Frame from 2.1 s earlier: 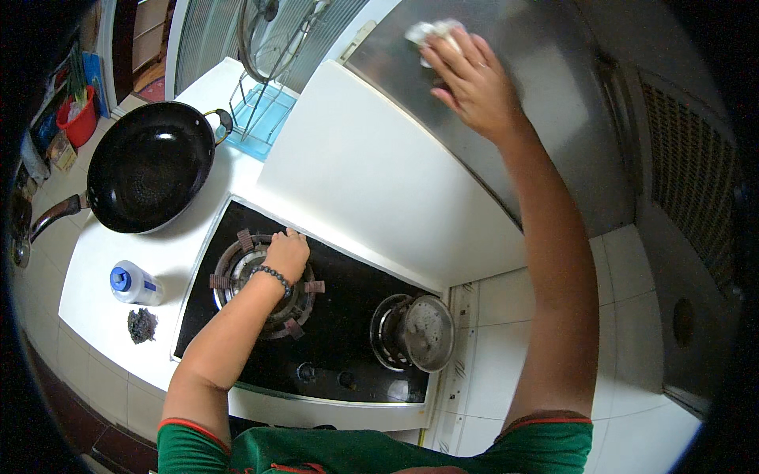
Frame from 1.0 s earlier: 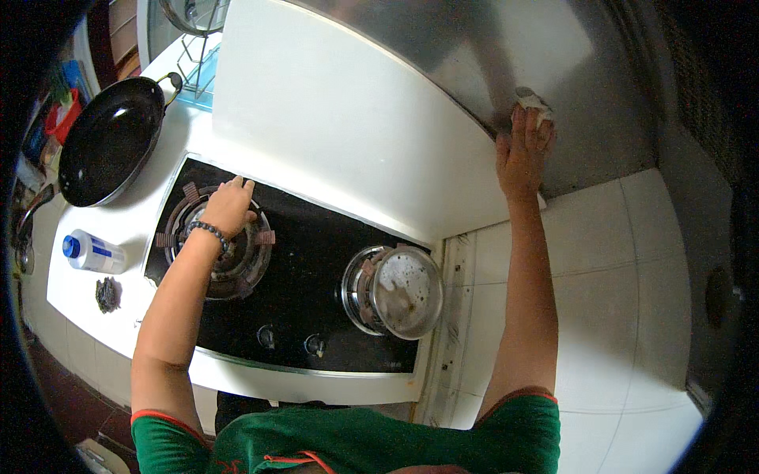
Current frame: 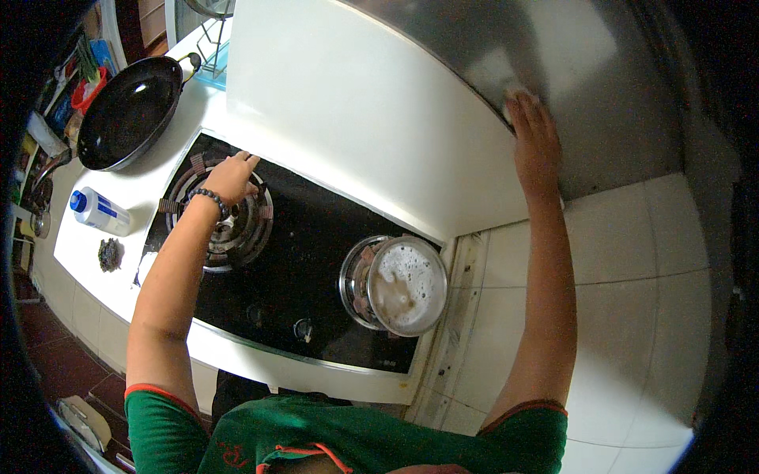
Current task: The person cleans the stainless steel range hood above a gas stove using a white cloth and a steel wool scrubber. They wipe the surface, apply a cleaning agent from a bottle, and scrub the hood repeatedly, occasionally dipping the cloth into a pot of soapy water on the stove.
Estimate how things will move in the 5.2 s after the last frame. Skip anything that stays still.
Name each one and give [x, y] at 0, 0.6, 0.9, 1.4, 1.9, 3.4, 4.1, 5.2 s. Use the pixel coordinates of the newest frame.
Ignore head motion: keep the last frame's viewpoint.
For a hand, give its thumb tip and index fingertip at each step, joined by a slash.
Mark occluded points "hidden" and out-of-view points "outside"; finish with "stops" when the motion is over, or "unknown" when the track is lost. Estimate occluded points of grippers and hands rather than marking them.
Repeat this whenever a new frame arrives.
white cloth: [517, 94] [596, 81] [597, 113] [641, 148] [651, 155] [675, 169] [589, 180] [530, 28]
left hand: [249, 190]/[254, 157] [249, 189]/[256, 156] [243, 196]/[248, 162] [246, 191]/[251, 158] [340, 107]/[357, 54] [358, 50]/[398, 24] [358, 49]/[394, 23] [360, 55]/[390, 22]
right hand: [514, 119]/[507, 97] [577, 89]/[589, 78] [575, 105]/[593, 95] [611, 123]/[622, 123] [595, 100]/[605, 94] [656, 164]/[674, 162] [575, 173]/[584, 172] [521, 41]/[534, 23]

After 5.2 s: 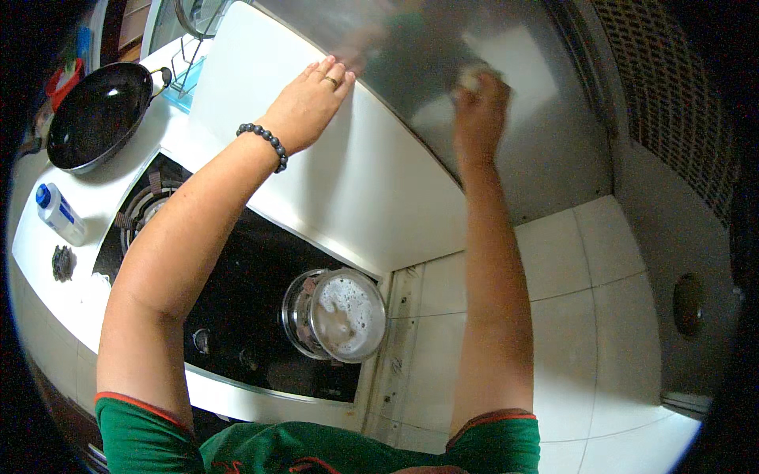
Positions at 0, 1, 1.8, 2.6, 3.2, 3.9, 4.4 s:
white cloth: [472, 79] [441, 18] [550, 108] hidden [633, 14] hidden [697, 247]
left hand: [319, 97]/[350, 69] [328, 100]/[347, 80] [319, 98]/[338, 86] [320, 98]/[344, 86] [335, 97]/[350, 88] [327, 100]/[349, 88] [295, 152]/[329, 117]
right hand: [462, 91]/[476, 76] [435, 31]/[453, 9] [539, 102]/[553, 104] unknown

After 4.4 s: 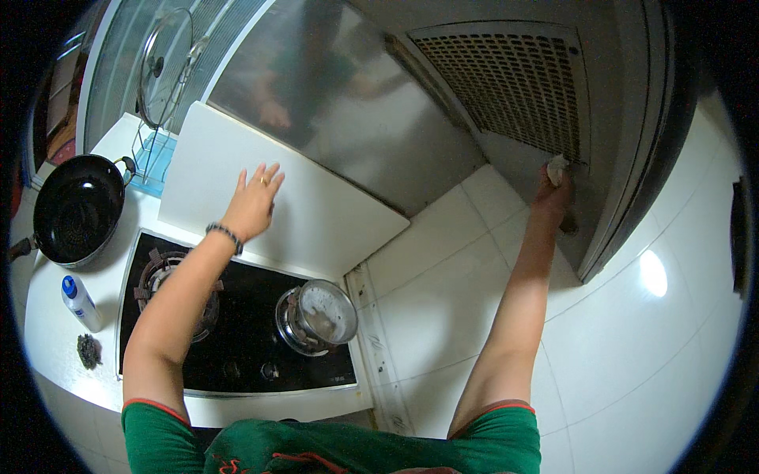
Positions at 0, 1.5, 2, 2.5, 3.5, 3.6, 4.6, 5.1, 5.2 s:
white cloth: [556, 169] [475, 138] [485, 155] [505, 136] [286, 278] [281, 295] [290, 356] [275, 354] [269, 351]
left hand: [264, 204]/[280, 176] [227, 343]/[232, 326] [219, 346]/[224, 330] [223, 351]/[227, 334] [207, 348]/[212, 330] [206, 349]/[210, 332] [238, 389]/[243, 372] [222, 378]/[229, 359] [217, 373]/[225, 353]
right hand: [563, 169]/[563, 165] [477, 138]/[486, 133] [482, 152]/[489, 147] [505, 132]/[525, 131] [280, 278]/[283, 267] [274, 294]/[276, 282] [287, 358]/[287, 345] [271, 356]/[272, 343] [266, 353]/[267, 339]

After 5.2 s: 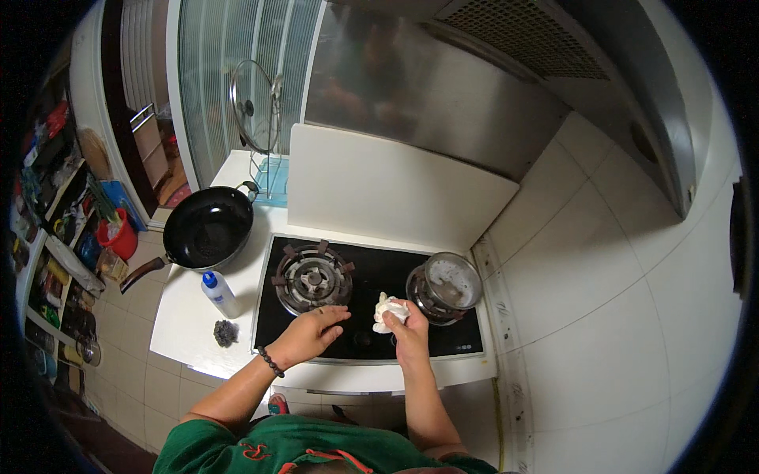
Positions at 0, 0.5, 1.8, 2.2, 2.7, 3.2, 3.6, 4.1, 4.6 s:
white cloth: [389, 312] [357, 278] [355, 270] [360, 283] [355, 295] [355, 294] [343, 303] [326, 292] [320, 335]
left hand: [341, 332]/[349, 315] [342, 289]/[339, 253] [321, 262]/[322, 258] [332, 271]/[341, 270] [353, 299]/[353, 288] [342, 289]/[345, 274] [339, 301]/[341, 292] [327, 296]/[329, 289] [322, 342]/[323, 330]
right hand: [386, 313]/[388, 302] [366, 277]/[363, 262] [403, 276]/[400, 274] [399, 276]/[397, 277] [391, 282]/[387, 282] [396, 284]/[390, 284] [378, 286]/[375, 285] [463, 303]/[448, 312] [459, 301]/[453, 304]

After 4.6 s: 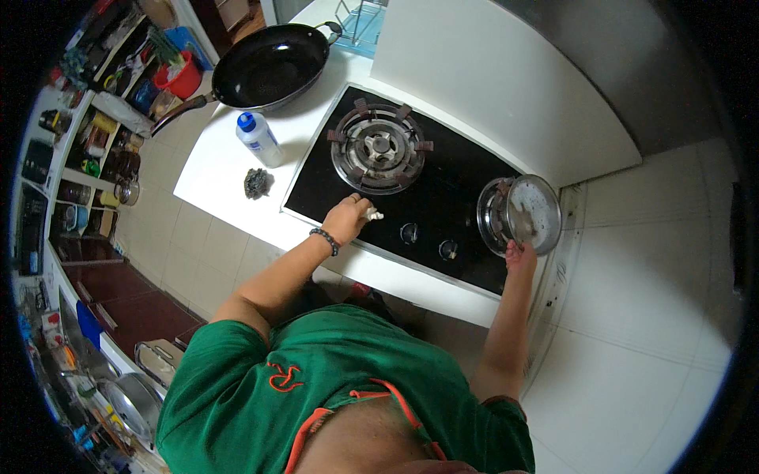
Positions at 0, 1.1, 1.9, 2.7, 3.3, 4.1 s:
white cloth: [365, 211] [313, 165] [382, 137] hidden hidden [389, 127]
steel bowl of soapy water: [534, 214] [382, 135] stops
left hand: [365, 220]/[371, 207] [319, 174]/[319, 162] [383, 159]/[397, 145] [390, 138]/[390, 138] [388, 128]/[385, 110] [375, 112]/[387, 123]
right hand: [526, 237]/[519, 238] [408, 169]/[401, 171] [401, 166]/[401, 178] [411, 176]/[410, 180] [383, 154]/[389, 129] [382, 139]/[389, 123]

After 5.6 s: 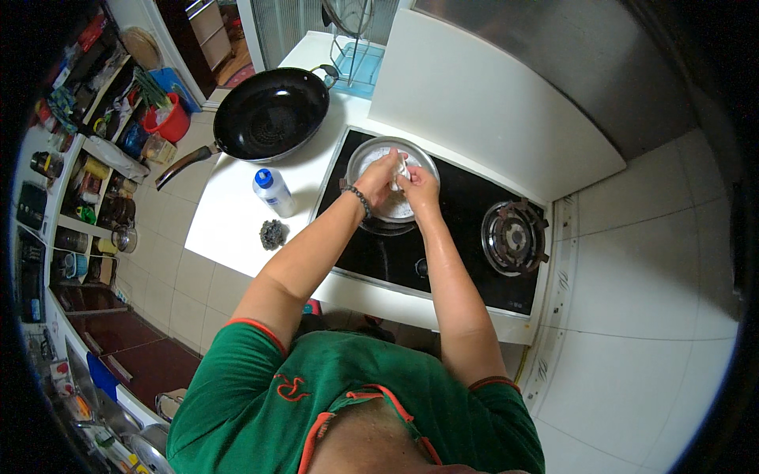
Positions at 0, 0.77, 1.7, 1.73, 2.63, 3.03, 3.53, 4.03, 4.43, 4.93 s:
white cloth: [400, 173] [435, 183] [492, 157] [498, 156] hidden hidden hidden hidden hidden hidden
left hand: [396, 151]/[408, 159] [385, 157]/[384, 153] [476, 145]/[475, 160] [482, 145]/[481, 159] [409, 191]/[411, 195] [413, 202]/[415, 205] [422, 202]/[426, 204] [426, 206]/[431, 208] [435, 210]/[438, 212] [424, 224]/[423, 211]
right hand: [398, 176]/[402, 169] [451, 161]/[448, 160] [515, 138]/[509, 129] [522, 134]/[515, 126] unknown

